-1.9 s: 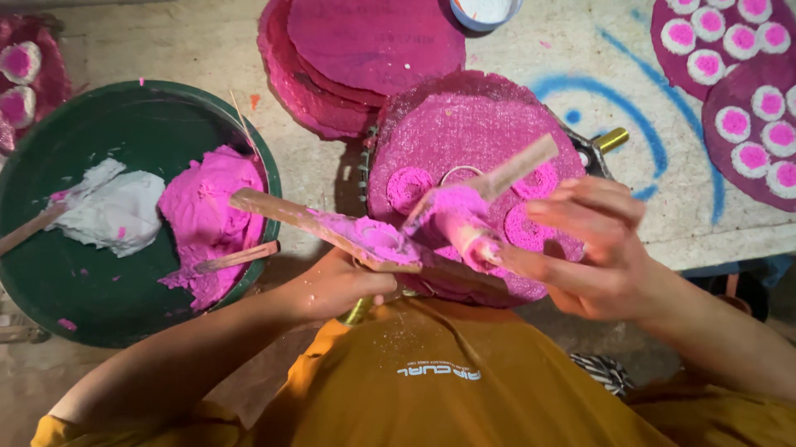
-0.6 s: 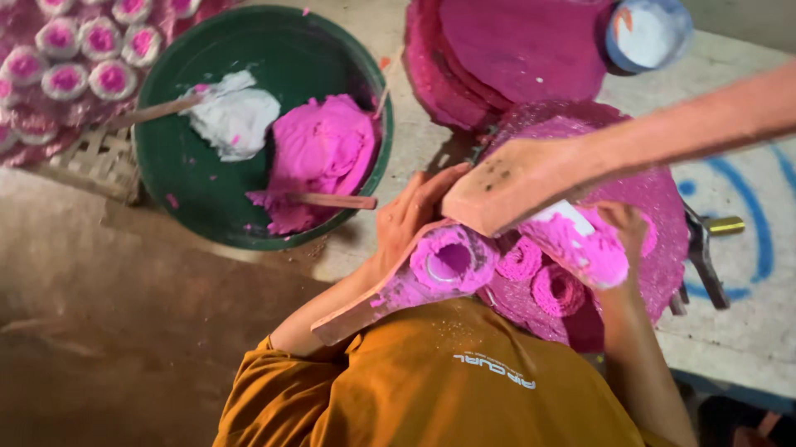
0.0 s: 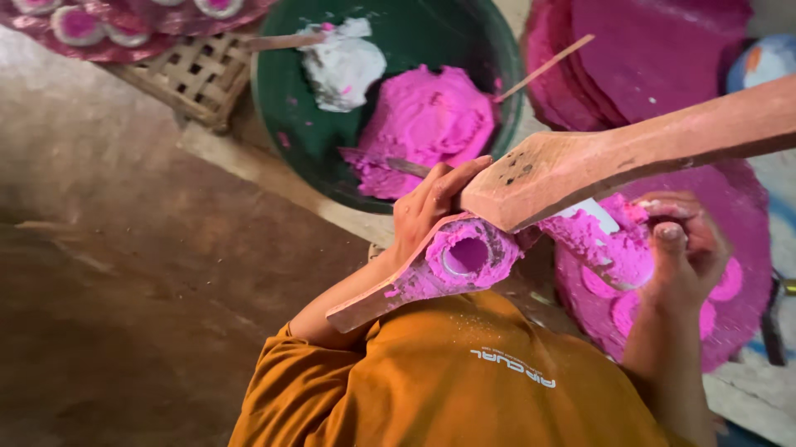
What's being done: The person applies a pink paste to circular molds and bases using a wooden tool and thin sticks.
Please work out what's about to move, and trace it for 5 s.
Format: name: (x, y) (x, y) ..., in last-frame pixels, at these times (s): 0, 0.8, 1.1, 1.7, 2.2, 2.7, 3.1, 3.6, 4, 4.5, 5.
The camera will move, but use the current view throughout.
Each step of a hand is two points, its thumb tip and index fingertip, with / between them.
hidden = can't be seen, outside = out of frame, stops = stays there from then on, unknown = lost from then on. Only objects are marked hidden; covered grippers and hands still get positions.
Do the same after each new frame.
wooden press handle with brass barrel: (465, 257) (333, 163) (350, 158) (363, 205) (372, 238) (374, 241) (374, 239) (372, 235) (356, 242) (243, 208) (259, 177)
wooden press handle with white plunger: (553, 184) (354, 89) (363, 73) (385, 99) (412, 141) (420, 145) (419, 143) (420, 140) (401, 145) (175, 107) (237, 90)
thin bamboo skewer: (545, 67) (545, 67) (631, 54) (536, 236) (456, 305) (445, 298) (447, 298) (440, 288) (476, 271) (513, 152) (545, 99)
left hand: (486, 211)/(489, 190) (313, 121)/(326, 99) (364, 127)/(337, 90) (373, 162)/(323, 133) (373, 183)/(332, 153) (373, 189)/(340, 157) (376, 188)/(350, 165) (376, 185)/(347, 159) (361, 187)/(318, 155) (291, 216)/(288, 147) (276, 205)/(311, 134)
right hand: (654, 224)/(656, 217) (546, 88)/(559, 71) (612, 46)/(595, 46) (554, 232)/(528, 213) (420, 287)/(421, 287) (415, 287)/(409, 284) (416, 284)/(412, 283) (409, 285)/(401, 276) (436, 287)/(419, 271) (559, 132)/(548, 126) (555, 85)/(562, 78)

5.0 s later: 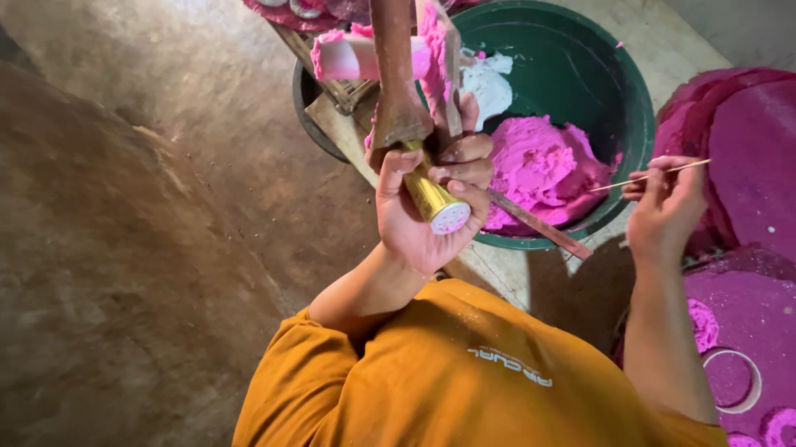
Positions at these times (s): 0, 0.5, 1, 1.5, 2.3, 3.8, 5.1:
wooden press handle with brass barrel: (404, 134) (388, 122) (341, 123) (350, 123) (426, 131) (515, 88) (513, 129)
wooden press handle with white plunger: (423, 60) (407, 50) (348, 48) (353, 37) (462, 68) (583, 16) (570, 118)
wooden spatula with pink paste: (535, 223) (535, 223) (535, 223) (499, 176) (494, 197) (575, 181) (628, 197)
left hand: (408, 161)/(460, 114) (398, 137)/(446, 88) (350, 135)/(387, 86) (385, 135)/(384, 113) (444, 101)/(440, 76) (531, 89)/(537, 39) (527, 151)/(544, 127)
right hand: (671, 161)/(680, 158) (475, 236)/(455, 220) (438, 241)/(432, 243) (514, 200)/(513, 173) (521, 220)/(500, 198) (571, 201)/(581, 177) (558, 171)/(561, 158)

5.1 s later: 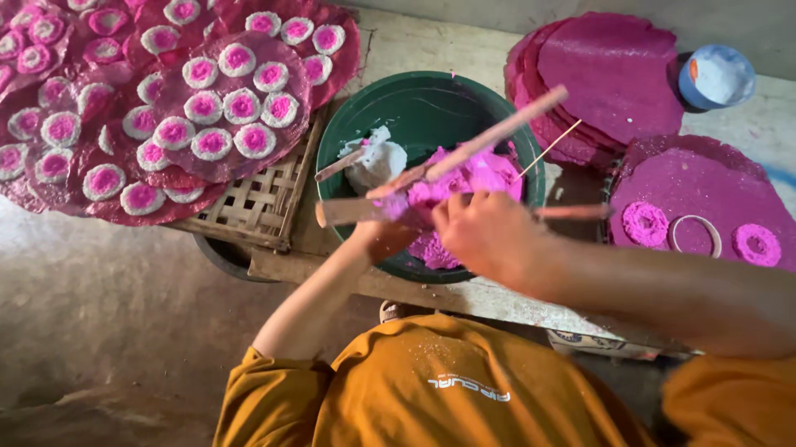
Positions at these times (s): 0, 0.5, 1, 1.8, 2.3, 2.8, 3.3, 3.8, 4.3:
wooden press handle with brass barrel: (410, 201) (407, 202) (388, 183) (392, 158) (694, 310) outside outside outside (793, 263)
wooden press handle with white plunger: (448, 168) (440, 153) (413, 108) (451, 67) outside outside outside outside outside
wooden spatula with pink paste: (535, 212) (536, 240) (443, 223) (446, 266) (471, 245) stops
thin white ring mold: (695, 238) (695, 238) (695, 238) (695, 238) (695, 238) (695, 238) (707, 253) outside outside
left hand: (434, 212)/(433, 184) (410, 216)/(411, 164) (396, 185)/(383, 135) (434, 191)/(432, 167) (720, 349)/(736, 318) outside (695, 275)/(720, 256) outside (742, 166)/(775, 151)
right hand: (471, 227)/(465, 214) (453, 229)/(458, 215) (439, 242)/(438, 209) (501, 288)/(509, 234) outside outside outside outside outside

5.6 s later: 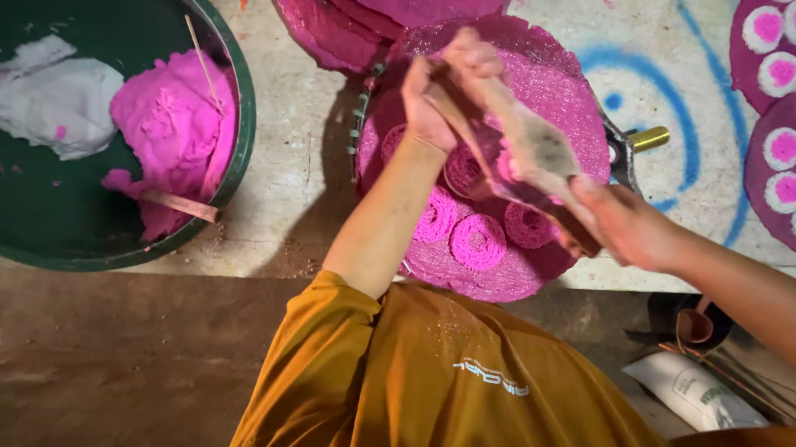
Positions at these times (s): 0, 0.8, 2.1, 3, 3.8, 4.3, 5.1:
wooden press handle with brass barrel: (504, 174) (692, 192) (665, 185) (527, 158) (430, 99) (416, 80) (449, 54)
wooden press handle with white plunger: (539, 149) (768, 227) (731, 215) (584, 163) (459, 66) (443, 57) (485, 39)
thin white ring mold: (468, 173) (481, 170) (440, 166) (421, 107) (412, 106) stops
round pink mesh mat with pink dough rings: (483, 168) (483, 168) (532, 162) (497, 157) stops
left hand: (431, 45)/(468, 48) (478, 174)/(484, 68) (407, 202)/(383, 158) (418, 41)/(439, 30) outside outside outside/(424, 45)
right hand: (582, 179)/(562, 231) (775, 282)/(655, 243) (724, 278)/(612, 233) (613, 214)/(531, 198) (498, 79)/(502, 148) (475, 80)/(478, 126) (515, 64)/(506, 103)

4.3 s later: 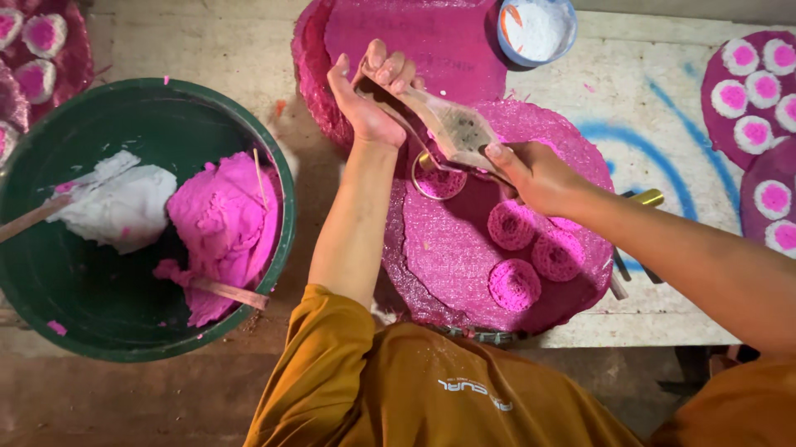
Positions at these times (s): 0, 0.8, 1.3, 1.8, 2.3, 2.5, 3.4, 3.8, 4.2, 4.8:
wooden press handle with brass barrel: (442, 151) (468, 128) (541, 114) (638, 193) (529, 204) (501, 193) (487, 183) (513, 164) outside (41, 353)
wooden press handle with white plunger: (463, 132) (497, 113) (577, 116) (675, 202) (563, 195) (519, 169) (508, 164) (546, 153) outside (211, 412)
thin white ring mold: (438, 174) (438, 174) (446, 167) (467, 202) (466, 205) (466, 205) (466, 205) (459, 206) (464, 192) (464, 192)
left hand: (343, 56)/(373, 70) (399, 80)/(444, 120) (444, 203)/(428, 118) (460, 236)/(444, 153) (474, 170)/(456, 124) (424, 99)/(442, 117) (425, 117)/(438, 120) (466, 203)/(440, 156) outside/(423, 439) (112, 371)/(146, 369)
right hand: (491, 148)/(499, 184) (525, 132)/(521, 162) (602, 164)/(550, 176) (684, 260)/(605, 239) (605, 223)/(555, 243) (559, 182)/(567, 229) (542, 179)/(544, 204) (558, 201)/(556, 209) (482, 437)/(461, 358) (236, 395)/(258, 352)

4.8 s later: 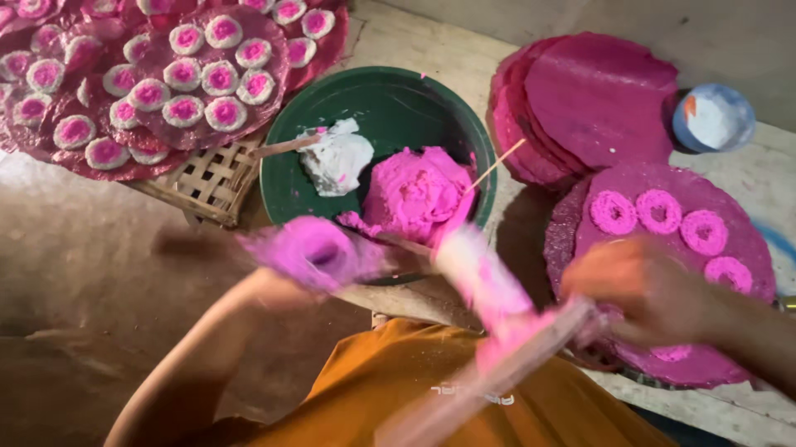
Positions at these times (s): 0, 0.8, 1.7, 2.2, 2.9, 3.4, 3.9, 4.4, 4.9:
wooden press handle with brass barrel: (317, 255) (221, 204) (302, 184) (266, 164) (316, 155) (304, 144) (318, 175) (245, 161) (405, 240)
wooden press handle with white plunger: (516, 338) (221, 129) (330, 124) (282, 96) (304, 72) (303, 68) (345, 112) (260, 96) (492, 186)
wooden spatula with pink paste: (400, 241) (361, 223) (456, 199) (407, 201) (408, 191) (423, 208) (454, 180) (461, 204) (362, 235)
left hand: (362, 288)/(376, 298) (242, 178)/(208, 151) (322, 184)/(326, 164) (304, 161)/(291, 146) (323, 149)/(293, 107) (327, 155)/(284, 104) (346, 179)/(344, 157) (254, 153)/(266, 137) (411, 283)/(437, 251)
right hand: (569, 326)/(568, 304) (374, 230)/(376, 227) (446, 215)/(398, 177) (424, 226)/(401, 194) (405, 207)/(393, 181) (413, 214)/(403, 188) (415, 185)/(400, 162) (437, 221)/(412, 194) (529, 194)/(476, 161)

